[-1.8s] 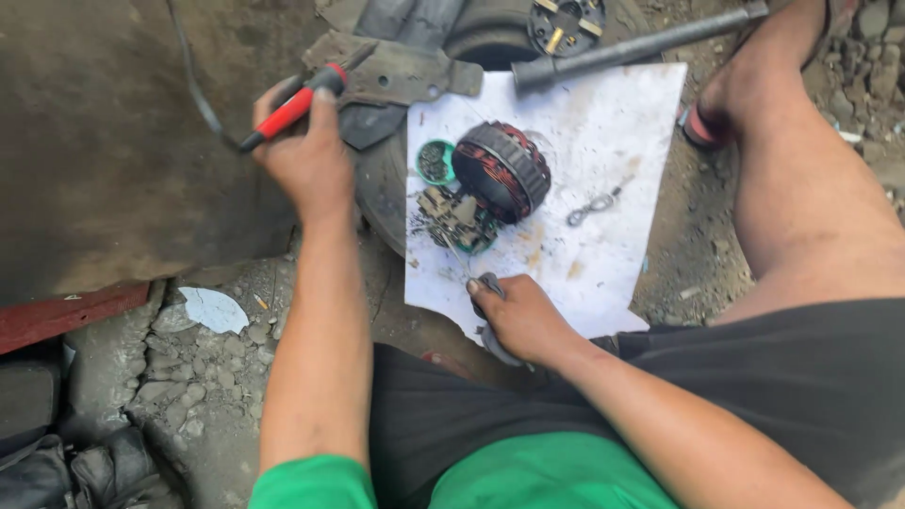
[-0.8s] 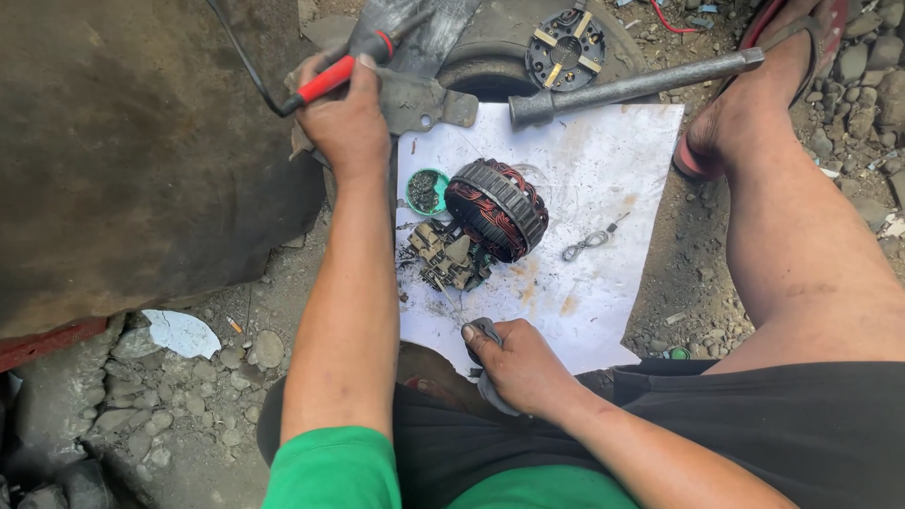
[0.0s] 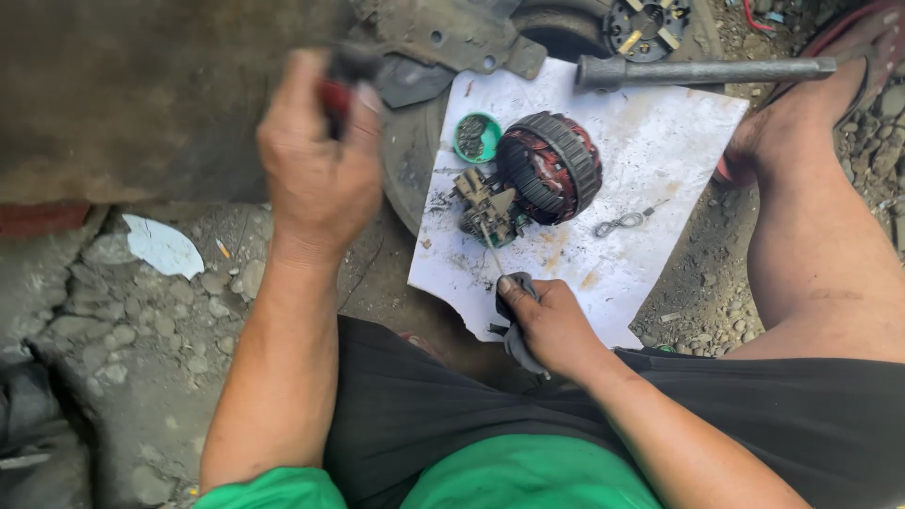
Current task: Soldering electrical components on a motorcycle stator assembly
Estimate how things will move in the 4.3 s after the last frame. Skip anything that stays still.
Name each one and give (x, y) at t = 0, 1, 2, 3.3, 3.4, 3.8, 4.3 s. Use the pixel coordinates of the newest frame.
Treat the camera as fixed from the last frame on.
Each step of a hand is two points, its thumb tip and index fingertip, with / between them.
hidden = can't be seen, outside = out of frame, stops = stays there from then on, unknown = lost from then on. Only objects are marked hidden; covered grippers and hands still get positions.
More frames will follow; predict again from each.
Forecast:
red soldering iron: (344, 85) (475, 204) (474, 198) (215, 131) (288, 105) (399, 75) (404, 73)
dark grey rag: (518, 328) (529, 331) (534, 334) (812, 432) (878, 431) (792, 375) (778, 374)
thin metal rod tool: (493, 256) (508, 251) (522, 251) hidden hidden outside outside
left hand: (365, 90)/(367, 69) (466, 233)/(485, 200) (463, 232)/(482, 193) (147, 183)/(205, 184) (226, 135)/(256, 132) (366, 72)/(377, 83) (371, 71)/(385, 77)
right hand: (500, 282)/(526, 315) (504, 275)/(515, 314) (526, 274)/(532, 316) (897, 382)/(857, 361) outside (829, 320)/(801, 307) (822, 328)/(804, 318)

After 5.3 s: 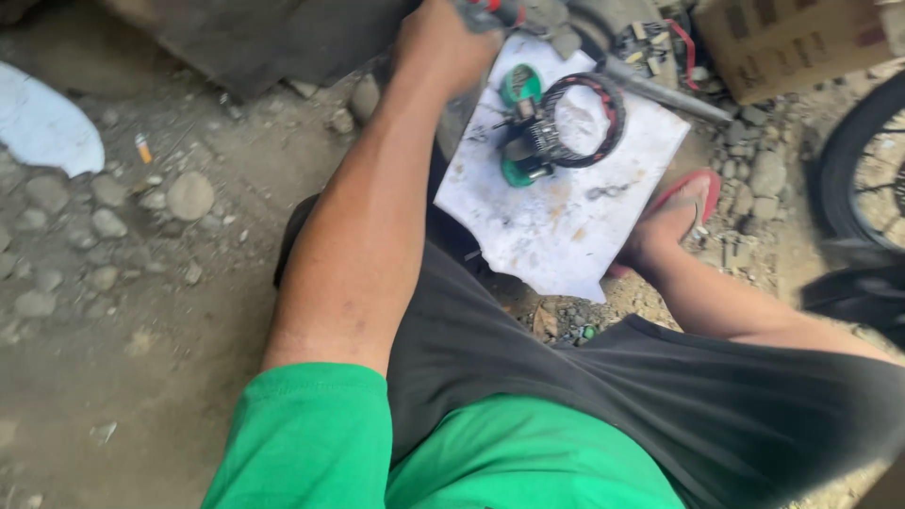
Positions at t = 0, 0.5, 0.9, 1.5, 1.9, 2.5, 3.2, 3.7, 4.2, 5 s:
red soldering iron: (501, 10) outside stops
dark grey rag: hidden hidden (846, 76) outside outside (842, 228) (735, 249) (634, 321) (633, 285) (608, 267)
thin metal rod tool: hidden hidden hidden outside (641, 126) (469, 92) (488, 133) stops
left hand: (496, 34)/(471, 24) (518, 88)/(496, 62) (513, 119)/(490, 92) outside unknown

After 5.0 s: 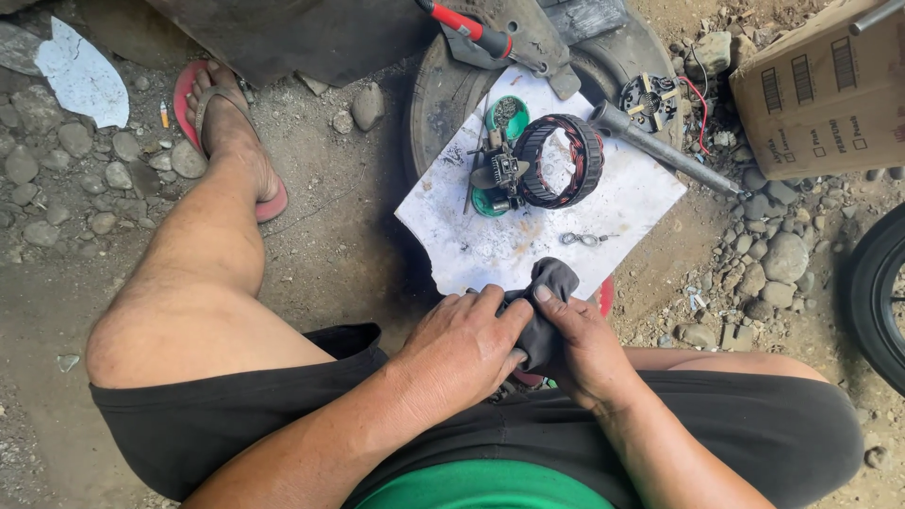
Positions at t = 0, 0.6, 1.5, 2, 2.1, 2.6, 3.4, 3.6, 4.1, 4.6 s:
dark grey rag: (540, 314) (563, 314) (703, 186) outside (898, 336) (588, 324) (614, 308) (601, 300) (586, 321) (599, 311)
coiled solder wire: (584, 239) (584, 239) (584, 239) (587, 252) (592, 255) (550, 311) (603, 274) (588, 269) (577, 284) (562, 326)
left hand: (517, 359)/(522, 311) (524, 357)/(538, 304) (564, 261)/(565, 248) (565, 255)/(572, 243) (575, 262)/(571, 254) (547, 319)/(550, 296) (534, 308)/(538, 303) (549, 322)/(560, 302) (558, 325)/(567, 313) (551, 324)/(549, 324)
right hand: (536, 294)/(529, 319) (557, 279)/(556, 290) (720, 194)/(714, 173) outside (874, 322)/outside (573, 326)/(580, 321) (587, 292)/(599, 284) (575, 298)/(586, 297) (564, 304)/(566, 299) (572, 311)/(574, 334)

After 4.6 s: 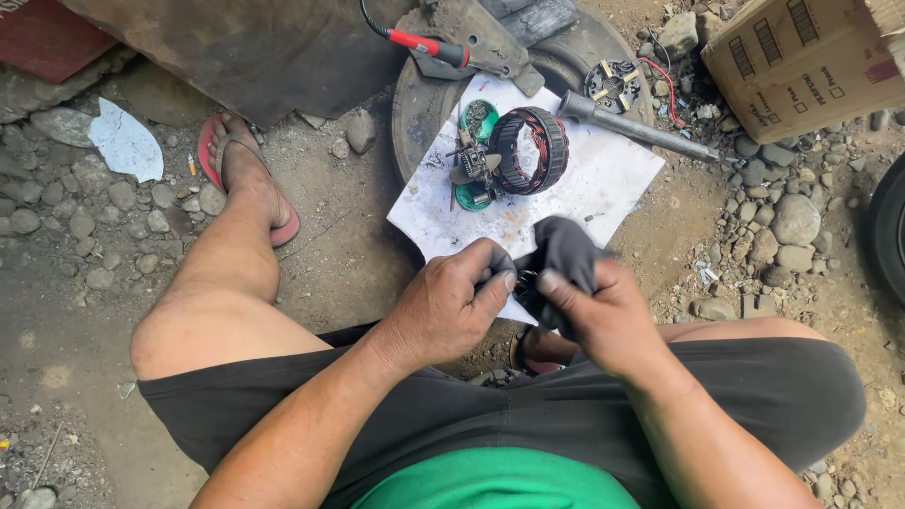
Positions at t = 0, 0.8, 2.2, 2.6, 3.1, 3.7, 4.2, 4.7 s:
red soldering iron: (434, 48) (434, 48) (393, 41) (289, 38) (262, 58) (267, 55) (275, 61) (340, 124)
dark grey rag: (560, 266) (579, 258) (658, 112) (532, 52) (504, 66) (510, 64) (562, 57) (563, 136)
coiled solder wire: (526, 283) (537, 266) (609, 109) (572, 105) (535, 101) (499, 98) hidden hidden
left hand: (507, 276)/(509, 278) (478, 262)/(489, 260) (422, 43)/(414, 39) (337, 28)/(320, 22) (307, 49)/(281, 36) (313, 43)/(291, 35) (323, 59)/(299, 43) (365, 117)/(351, 110)
right hand: (535, 269)/(540, 290) (555, 268)/(566, 271) (628, 117)/(638, 122) (535, 80)/(547, 88) (511, 94)/(526, 92) (514, 93)/(530, 91) (551, 84)/(561, 85) (550, 159)/(557, 156)

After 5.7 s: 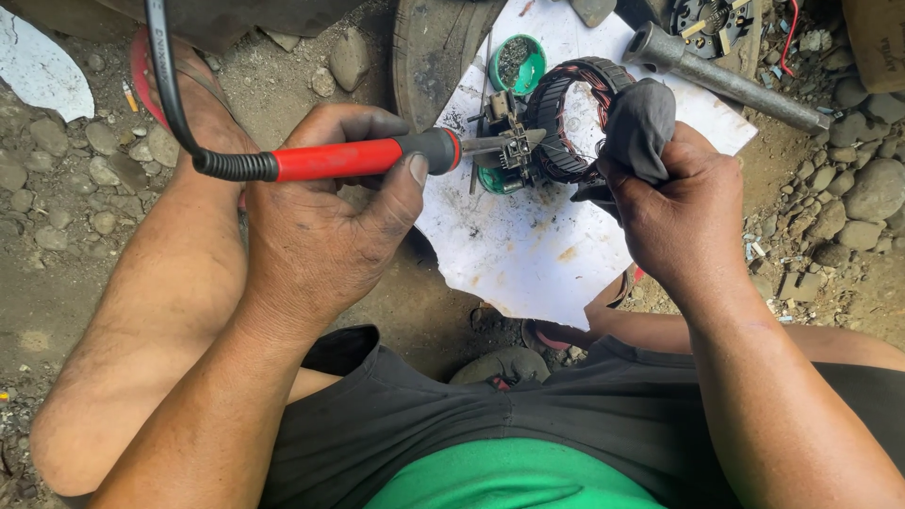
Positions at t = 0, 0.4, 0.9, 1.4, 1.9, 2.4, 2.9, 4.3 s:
red soldering iron: (379, 157) (381, 156) (386, 155) (395, 153) (398, 153) (409, 153) (412, 154) (420, 153)
dark grey rag: (632, 139) (628, 140) (627, 141) (628, 142) (625, 143) (624, 143) (620, 143) (612, 144)
left hand: (412, 160)/(396, 133) (413, 160)/(399, 134) (421, 159)/(404, 129) (429, 159)/(412, 130) (432, 159)/(417, 129) (438, 163)/(424, 134) stops
right hand: (615, 169)/(622, 169) (610, 173)/(619, 176) (606, 174)/(614, 171) (608, 178)/(611, 177) (606, 174)/(610, 182) (601, 174)/(610, 189) stops

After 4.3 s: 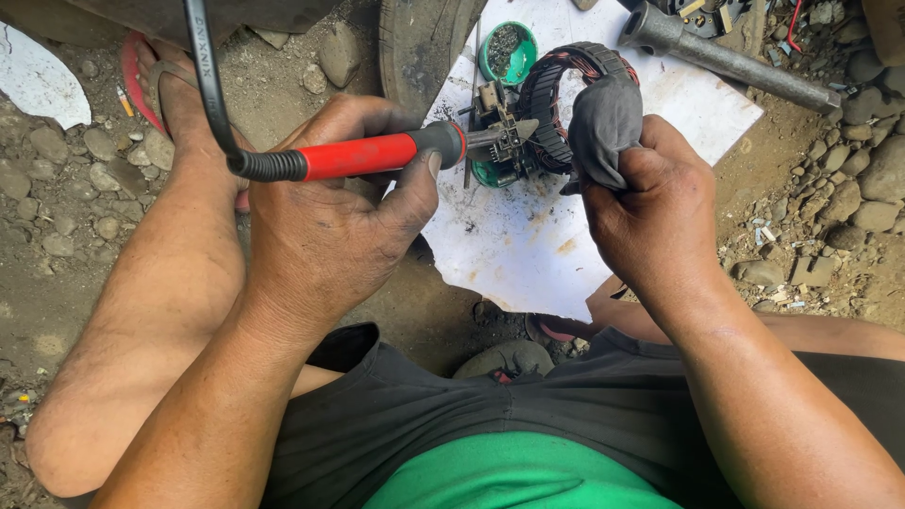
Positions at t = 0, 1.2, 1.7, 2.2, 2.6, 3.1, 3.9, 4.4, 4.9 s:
red soldering iron: (396, 151) (402, 163) (402, 165) (404, 169) stops
dark grey rag: (604, 133) (593, 139) (596, 138) (592, 140) (590, 138) (590, 138) (586, 137) (584, 136) (596, 136)
left hand: (417, 158)/(406, 133) (422, 162)/(418, 140) (423, 167)/(423, 145) (425, 167)/(424, 149) (426, 168)/(424, 152) (430, 167)/(427, 153) stops

